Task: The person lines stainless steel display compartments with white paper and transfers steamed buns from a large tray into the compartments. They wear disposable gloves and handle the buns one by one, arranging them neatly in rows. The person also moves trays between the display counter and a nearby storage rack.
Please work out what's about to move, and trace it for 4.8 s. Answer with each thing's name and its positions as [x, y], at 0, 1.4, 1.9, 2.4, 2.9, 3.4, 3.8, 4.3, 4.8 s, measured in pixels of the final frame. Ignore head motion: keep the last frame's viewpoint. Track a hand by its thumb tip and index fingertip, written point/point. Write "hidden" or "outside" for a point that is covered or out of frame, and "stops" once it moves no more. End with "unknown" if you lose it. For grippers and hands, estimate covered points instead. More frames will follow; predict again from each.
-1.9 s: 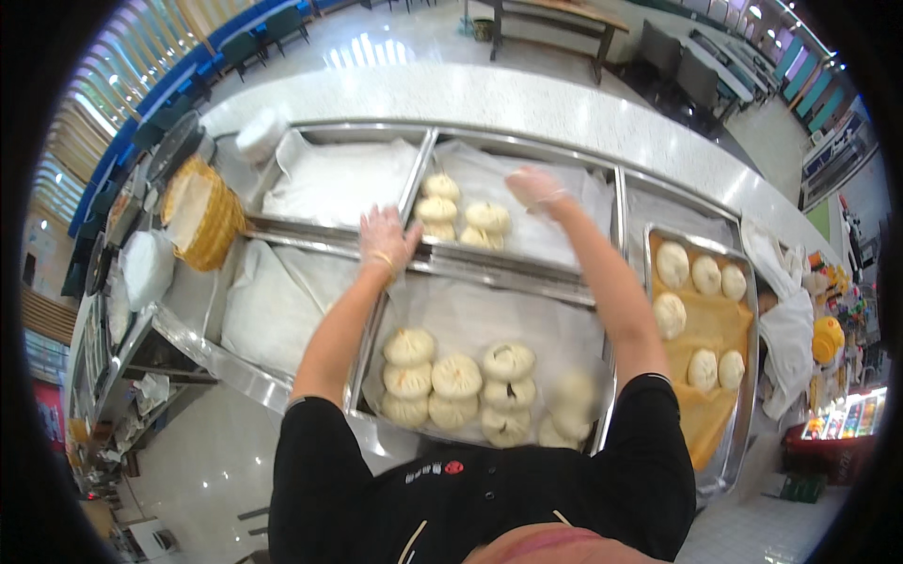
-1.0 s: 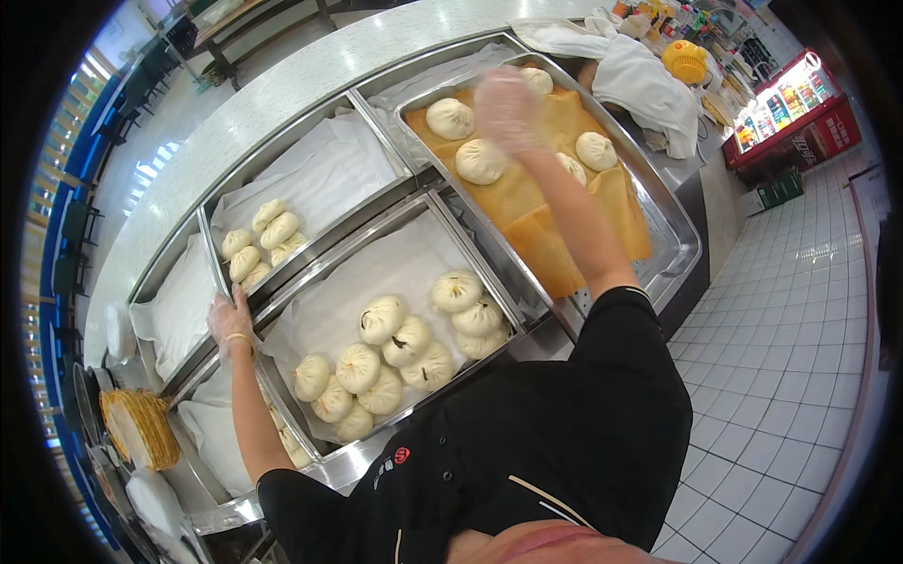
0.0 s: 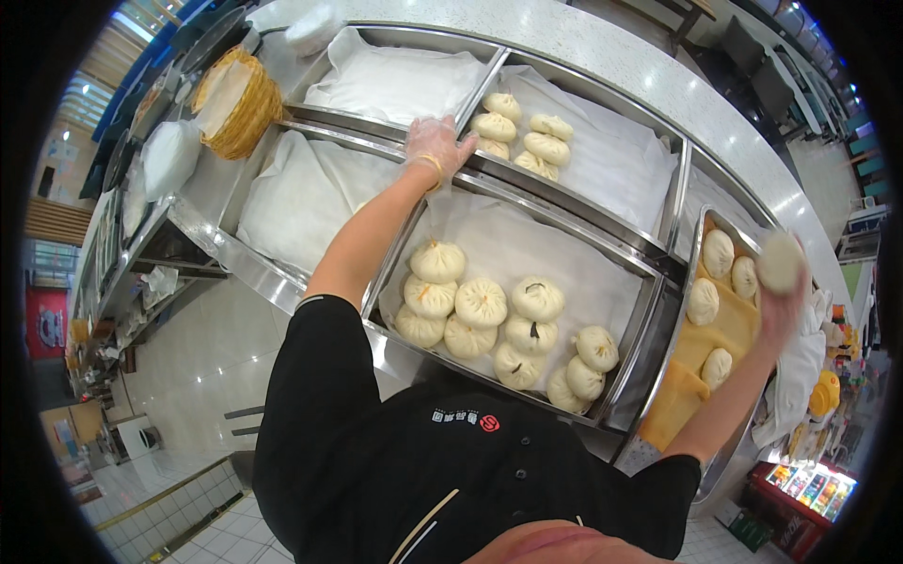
white steamed bun: [779, 262] [577, 183] stops
white steamed bun: [717, 368] [729, 336] [729, 375] [686, 192] [585, 152] stops
white steamed bun: [703, 300] [703, 300] [703, 300] [703, 300] [703, 300] [698, 293] [738, 312] [651, 187] [625, 213]
left hand: [480, 138]/[451, 128] [467, 131]/[440, 128] [463, 131]/[437, 127] [460, 136]/[436, 130] [470, 132]/[443, 130] [465, 131]/[439, 128] [468, 131]/[445, 127] [465, 132]/[441, 128] [460, 131]/[437, 129]
right hand: [801, 272]/[791, 249] [730, 330]/[729, 326] [740, 373]/[741, 363] [679, 199]/[680, 182] [588, 156]/[603, 141] [685, 302]/[707, 279] [754, 321]/[747, 300] [640, 192]/[645, 185] [644, 196]/[659, 193]

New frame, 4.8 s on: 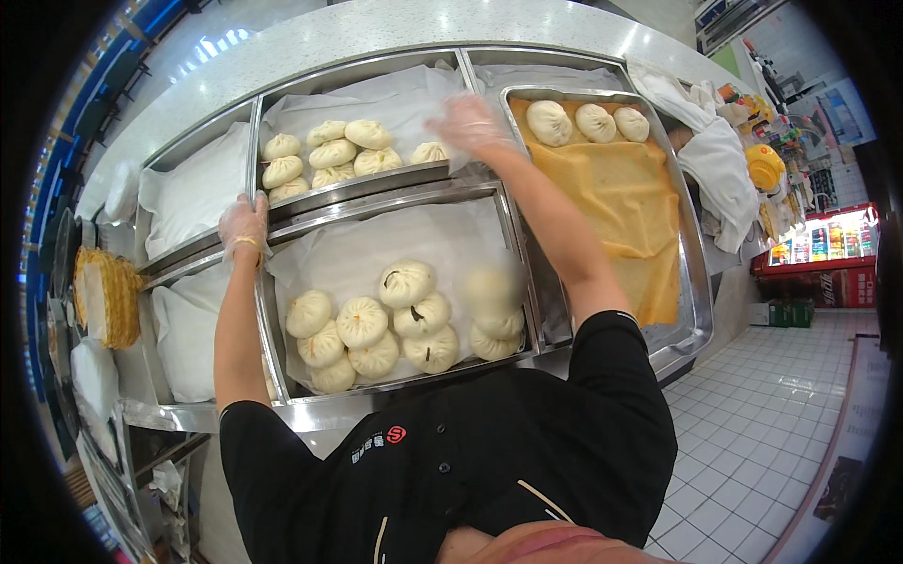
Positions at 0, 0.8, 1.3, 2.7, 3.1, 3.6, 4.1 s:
white steamed bun: [595, 123] [626, 125] [436, 104] [429, 133] stops
white steamed bun: [631, 124] [631, 124] [631, 124] [674, 81] [424, 99] [421, 109] [421, 109]
orange steamer liner: [611, 209] [611, 209] [611, 209] [611, 209] [611, 209] [611, 209] [597, 197]
right hand: [443, 126]/[460, 113] [635, 114]/[631, 108] [430, 107]/[442, 100] [692, 83]/[681, 71] [405, 98]/[418, 90] [530, 100]/[545, 93] [616, 101]/[597, 93]

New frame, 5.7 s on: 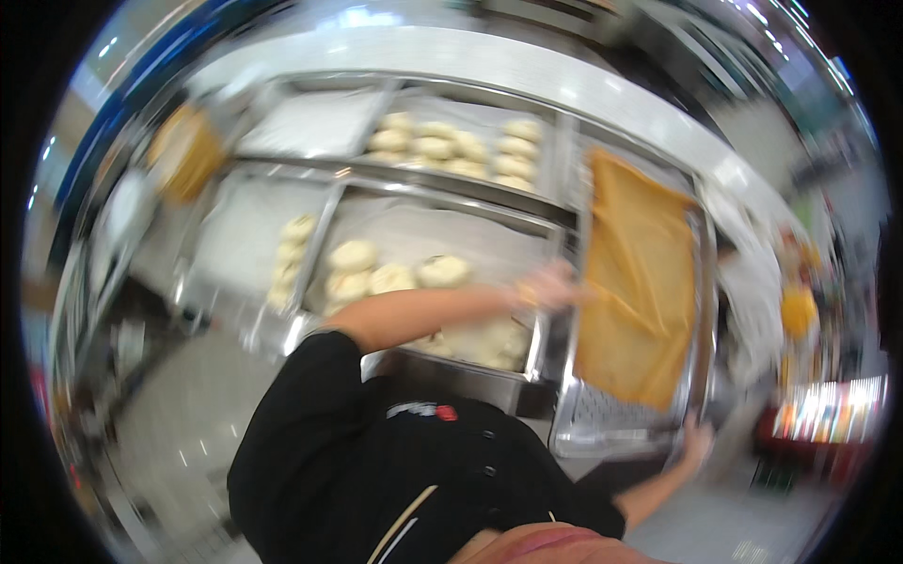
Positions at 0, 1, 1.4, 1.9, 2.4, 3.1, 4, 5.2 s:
perforated steel steamer tray: [635, 300] [293, 221] [164, 382] [150, 454] [184, 460] [199, 443] [170, 455] outside
orange steamer liner: [638, 279] [213, 260] [135, 408] [139, 464] [177, 474] [189, 454] [164, 470] outside
left hand: [588, 294]/[574, 282] [245, 340]/[245, 323] [190, 433]/[190, 433] [181, 495]/[180, 492] [195, 488]/[199, 485] [189, 458]/[192, 457] [187, 465]/[188, 466] outside
right hand: [690, 415]/[700, 425] [533, 205]/[545, 190] [195, 272]/[198, 264] [130, 380]/[135, 377] [214, 337]/[218, 338] [211, 275]/[215, 271] [143, 400]/[151, 396] [145, 560]/[150, 563]

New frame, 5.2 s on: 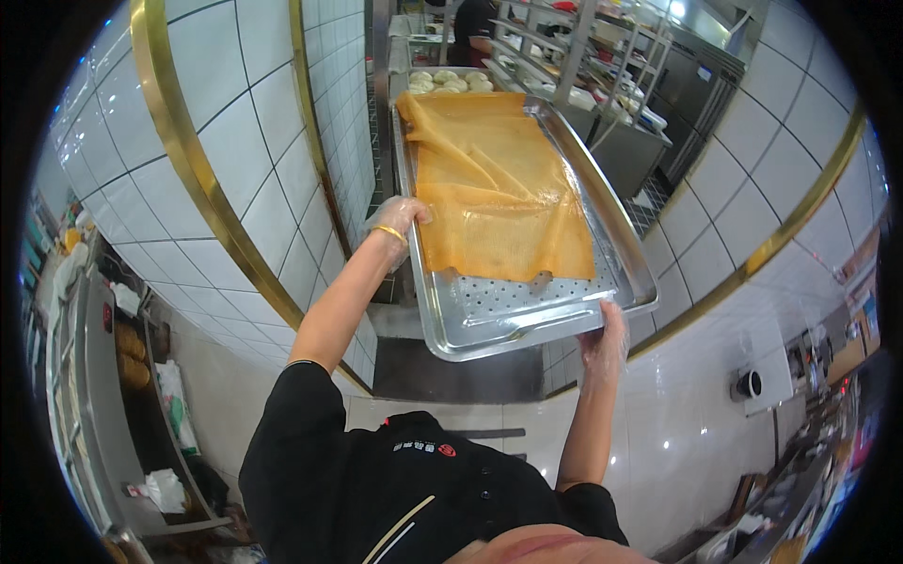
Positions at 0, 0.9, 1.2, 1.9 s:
perforated steel steamer tray: [508, 214] [460, 83] stops
orange steamer liner: [494, 186] [451, 77] stops
steel tray of leaf-pleated buns: [449, 83] [449, 83] [438, 98] [468, 131]
left hand: [424, 212]/[422, 216] [409, 145]/[405, 166] [425, 131]/[430, 152] [418, 239]/[422, 235]
right hand: [606, 299]/[597, 295] [511, 99]/[500, 110] [517, 90]/[505, 113] [549, 159]/[549, 162]

